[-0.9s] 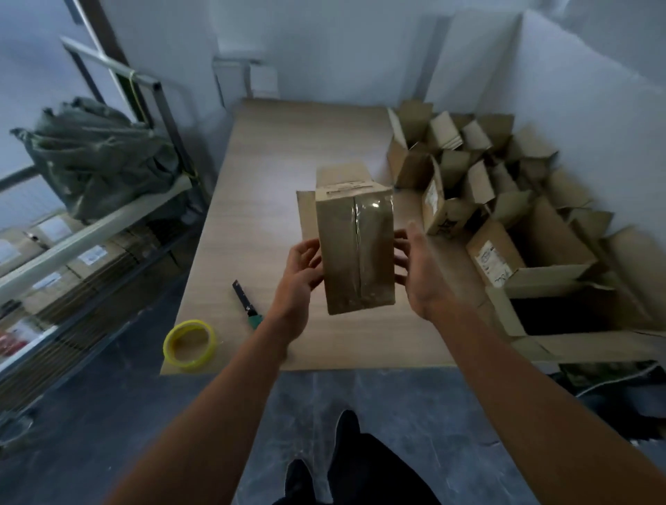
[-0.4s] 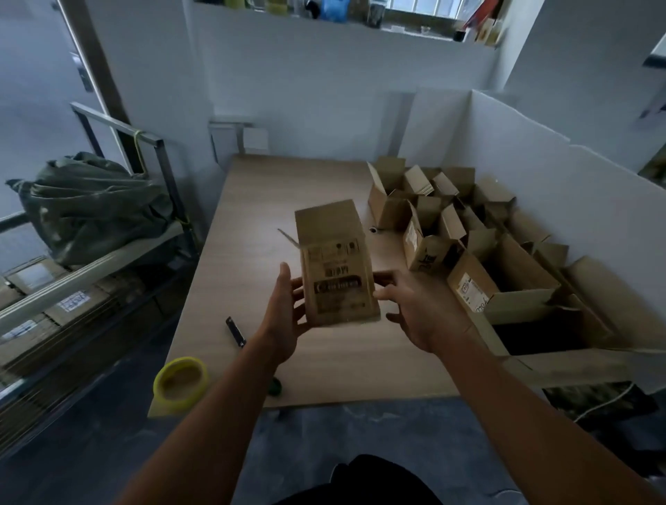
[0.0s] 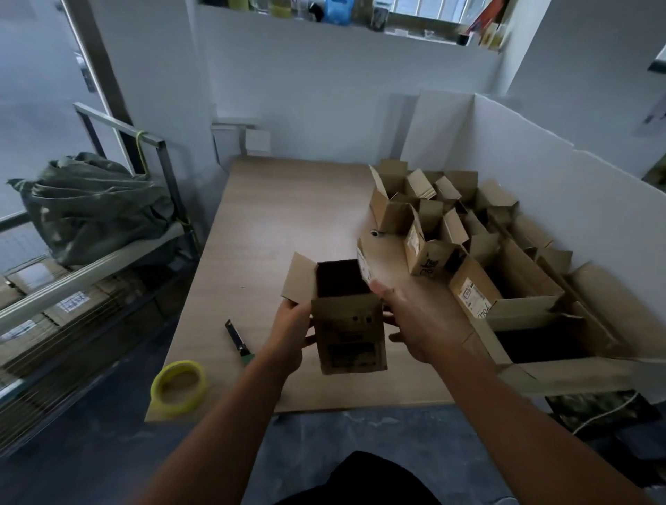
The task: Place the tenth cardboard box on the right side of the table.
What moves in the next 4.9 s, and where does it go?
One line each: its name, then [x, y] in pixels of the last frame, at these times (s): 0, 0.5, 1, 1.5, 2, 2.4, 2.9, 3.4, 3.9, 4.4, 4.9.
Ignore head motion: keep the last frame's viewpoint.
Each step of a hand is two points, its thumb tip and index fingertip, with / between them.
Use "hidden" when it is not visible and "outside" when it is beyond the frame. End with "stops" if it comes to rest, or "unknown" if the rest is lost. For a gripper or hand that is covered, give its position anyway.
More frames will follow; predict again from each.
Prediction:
small brown cardboard box: [344, 312] [356, 313] [356, 301] [351, 300] [338, 299] [339, 304] [333, 297] [336, 302] [339, 301] [407, 277] [440, 276]
left hand: [320, 303]/[321, 292] [320, 316]/[323, 322] [341, 308]/[352, 286] [350, 261]/[340, 250] [341, 263]/[340, 253] [342, 262]/[338, 265] [321, 311]/[301, 280] [314, 299]/[282, 297] [315, 308]/[313, 307] [380, 283]/[377, 284] [416, 289]/[407, 294]
right hand: [373, 275]/[369, 292] [401, 290]/[394, 291] [373, 318]/[376, 292] [364, 338]/[370, 294] [346, 338]/[353, 290] [352, 348]/[355, 317] [351, 315]/[368, 280] [362, 313]/[373, 287] [369, 308]/[380, 288] [490, 288]/[498, 278] [492, 277]/[496, 270]

